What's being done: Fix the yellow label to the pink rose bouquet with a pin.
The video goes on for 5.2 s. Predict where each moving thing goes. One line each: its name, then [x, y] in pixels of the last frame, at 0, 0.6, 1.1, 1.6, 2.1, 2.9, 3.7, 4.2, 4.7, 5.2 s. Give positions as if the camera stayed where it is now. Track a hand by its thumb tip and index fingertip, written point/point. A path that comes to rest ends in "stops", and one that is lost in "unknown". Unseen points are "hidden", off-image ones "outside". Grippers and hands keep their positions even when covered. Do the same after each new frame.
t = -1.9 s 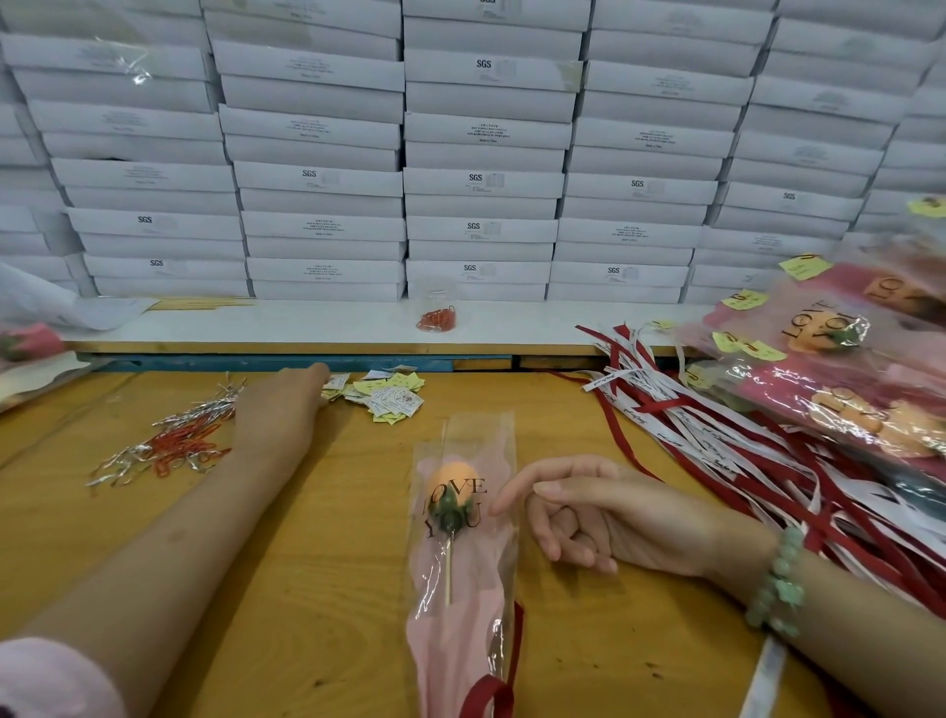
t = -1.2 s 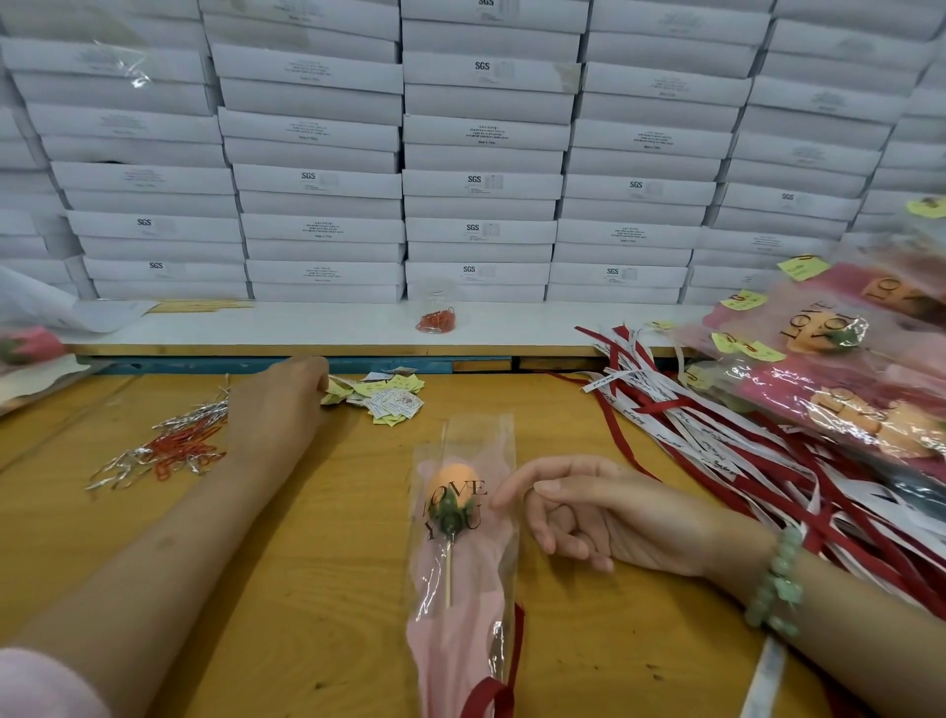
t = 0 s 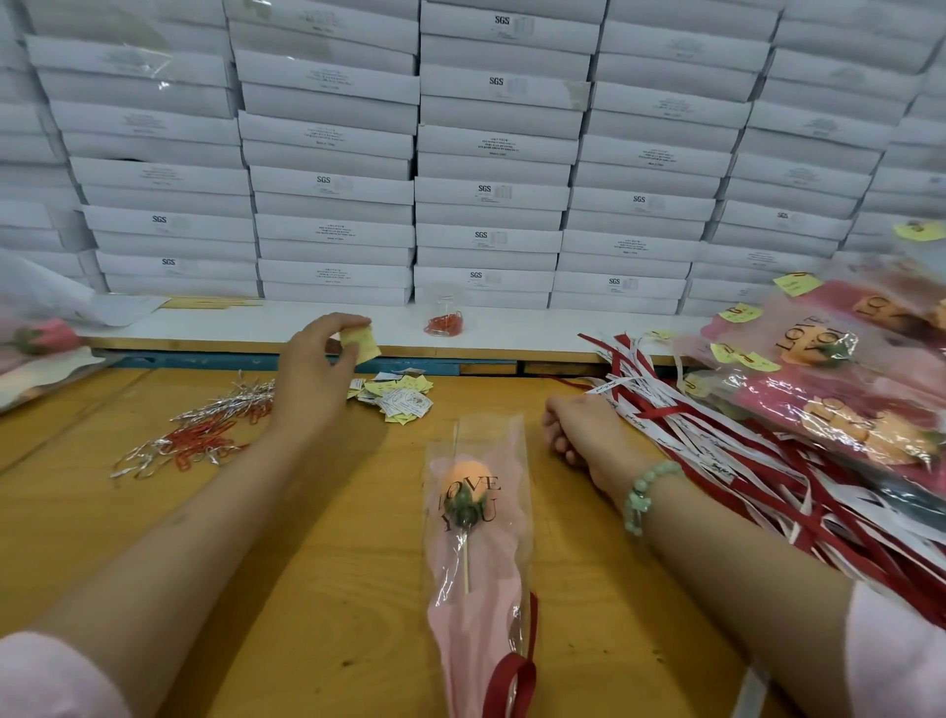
rose bouquet in pink and clear wrap: [477, 574] [477, 574] [477, 574] [477, 574] [477, 580] [500, 580] [475, 575] [473, 579] stops
yellow paper label: [359, 343] [466, 396] [485, 388] [496, 397] [513, 408] [497, 428] [483, 425] [482, 430] [479, 437] [478, 438]
left hand: [352, 344]/[368, 321] [460, 389]/[466, 377] [476, 382]/[474, 378] [491, 402]/[491, 378] [471, 424]/[481, 417] [481, 413]/[490, 404] [481, 411]/[487, 399] [484, 414]/[488, 408] [432, 380]/[437, 373] [241, 417]/[233, 418]
right hand: [549, 408]/[538, 424] [534, 375]/[522, 384] [489, 395]/[497, 382] [508, 389]/[505, 381] [509, 388]/[511, 380] [491, 408]/[496, 401] [488, 408]/[492, 399] [484, 417]/[488, 413] [482, 420]/[484, 421] [481, 423]/[483, 424]

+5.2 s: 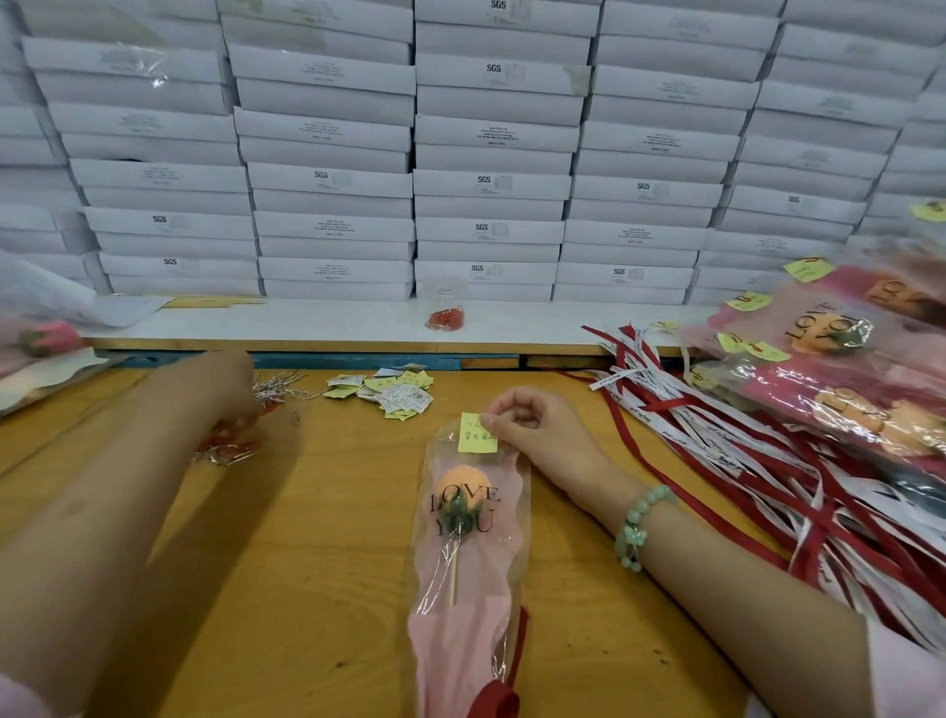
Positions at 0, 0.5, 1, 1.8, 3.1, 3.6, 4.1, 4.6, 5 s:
rose bouquet in pink and clear wrap: [467, 580] [467, 581] [466, 581] [466, 582] [463, 585] [458, 584] [450, 579] stops
red paper clip: hidden hidden hidden [302, 373] [482, 418] [472, 419] stops
left hand: [240, 416]/[231, 417] [232, 408]/[241, 405] [235, 399]/[243, 404] [287, 370]/[294, 371] [478, 426]/[476, 428] [474, 422]/[475, 426] [464, 409]/[469, 420] [473, 414]/[476, 418] [468, 417]/[470, 414]
right hand: [481, 419]/[482, 420] [479, 422]/[482, 422] [478, 421]/[481, 421] [478, 421]/[481, 422] [493, 388]/[484, 398] [477, 416]/[474, 412] [477, 419]/[469, 405] [472, 418]/[471, 405] [478, 418]/[467, 413]

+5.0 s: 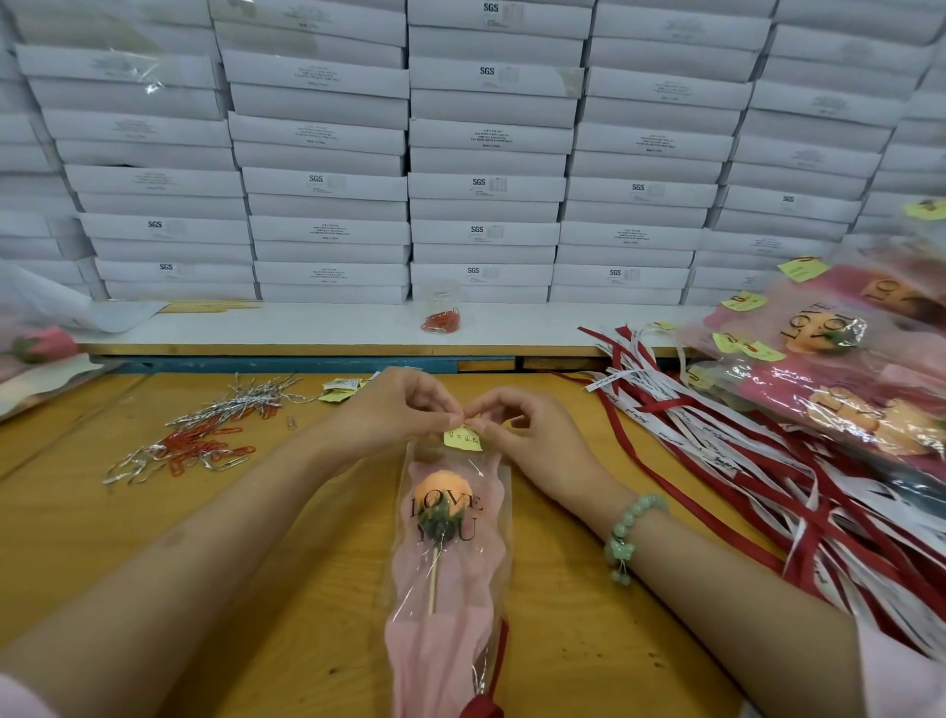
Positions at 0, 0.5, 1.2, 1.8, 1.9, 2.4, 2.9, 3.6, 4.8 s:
rose bouquet in pink and clear wrap: [448, 582] [446, 580] [450, 585] [447, 580] [447, 581] [447, 580] [447, 580] [467, 587] [469, 584]
red paper clip: [466, 420] [495, 405] [486, 413] stops
right hand: [472, 421]/[462, 415] [500, 398]/[498, 391] [494, 398]/[493, 393] [486, 402]/[490, 394] [485, 401]/[490, 393] [484, 404]/[483, 397] [486, 404]/[483, 398] [490, 401]/[490, 397] [486, 404]/[481, 399]

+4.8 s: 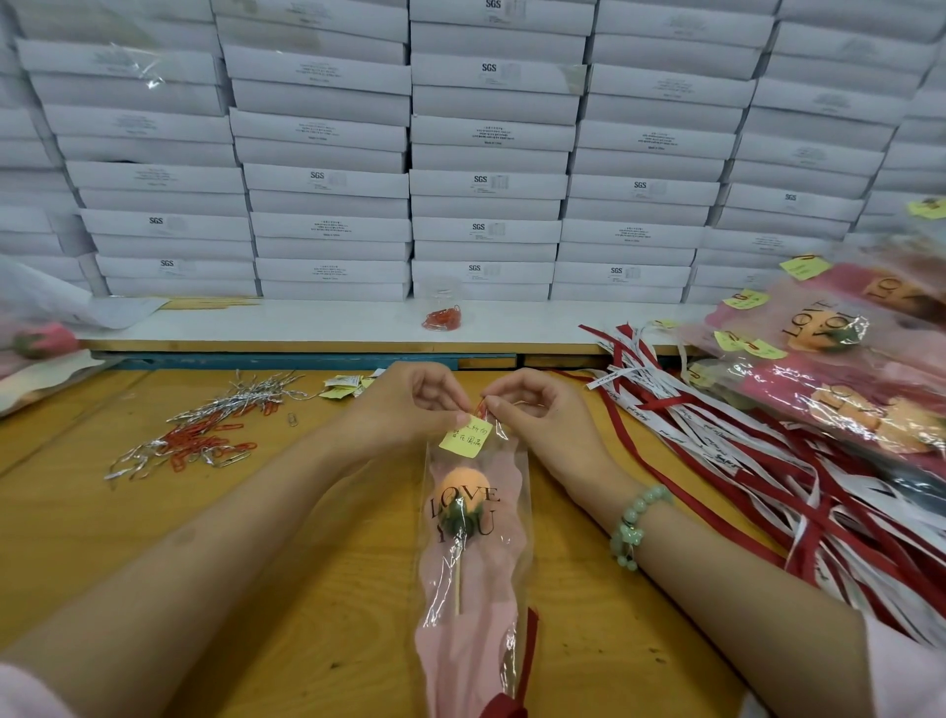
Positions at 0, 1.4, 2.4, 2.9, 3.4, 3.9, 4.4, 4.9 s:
rose bouquet in pink and clear wrap: [470, 580] [461, 574] [433, 574] [438, 571] [456, 576] [477, 583] [486, 583] [487, 581]

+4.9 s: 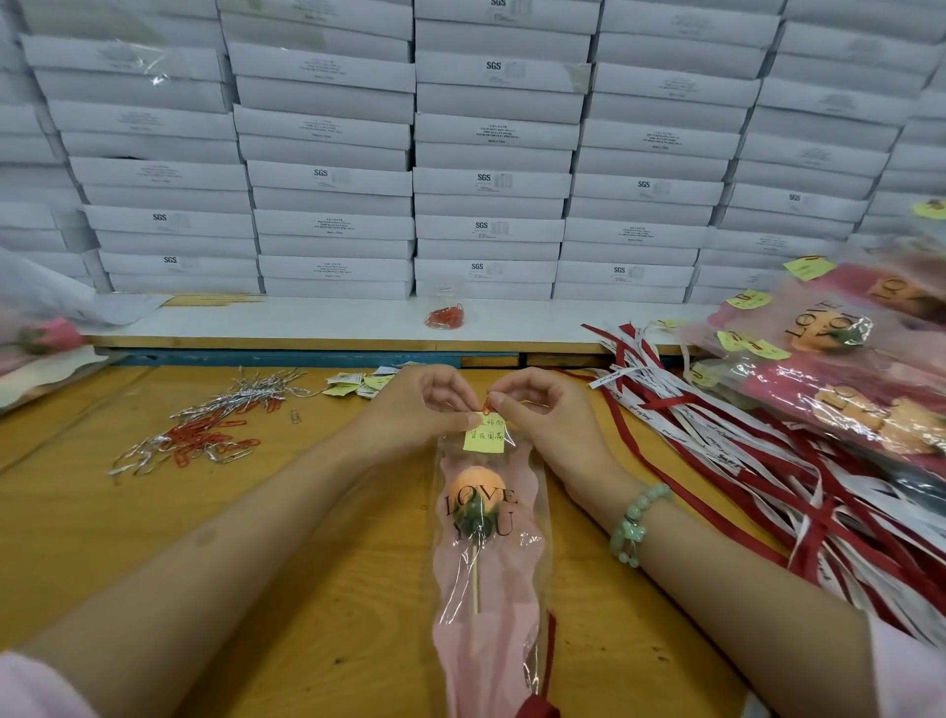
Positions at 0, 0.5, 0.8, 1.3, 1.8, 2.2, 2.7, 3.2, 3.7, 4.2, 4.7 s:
rose bouquet in pink and clear wrap: [489, 579] [486, 575] [484, 574] [481, 573] [490, 571] [493, 571] [486, 572] [484, 572] [479, 541] [492, 517] [510, 508]
yellow paper label: [485, 432] [478, 430] [478, 431] [478, 430] [479, 426] [481, 428] [480, 428] [479, 431] [498, 403] [526, 384] [527, 373]
red paper clip: [488, 407] [481, 407] [478, 407] [480, 413] [482, 410] [482, 410] [480, 415] [479, 419] [502, 394] [530, 376] [530, 370]
left hand: [486, 418]/[481, 407] [481, 415]/[473, 398] [480, 412]/[476, 398] [479, 411]/[477, 402] [473, 408]/[474, 403] [476, 409]/[478, 403] [473, 409]/[474, 403] [473, 411]/[476, 404] [455, 379]/[450, 352] unknown
right hand: [493, 397]/[491, 394] [488, 401]/[485, 397] [481, 413]/[477, 397] [484, 411]/[481, 403] [487, 407]/[484, 397] [490, 410]/[485, 399] [489, 411]/[484, 404] [489, 413]/[482, 408] [513, 388]/[509, 372] [542, 371]/[545, 360] [542, 369]/[537, 358]

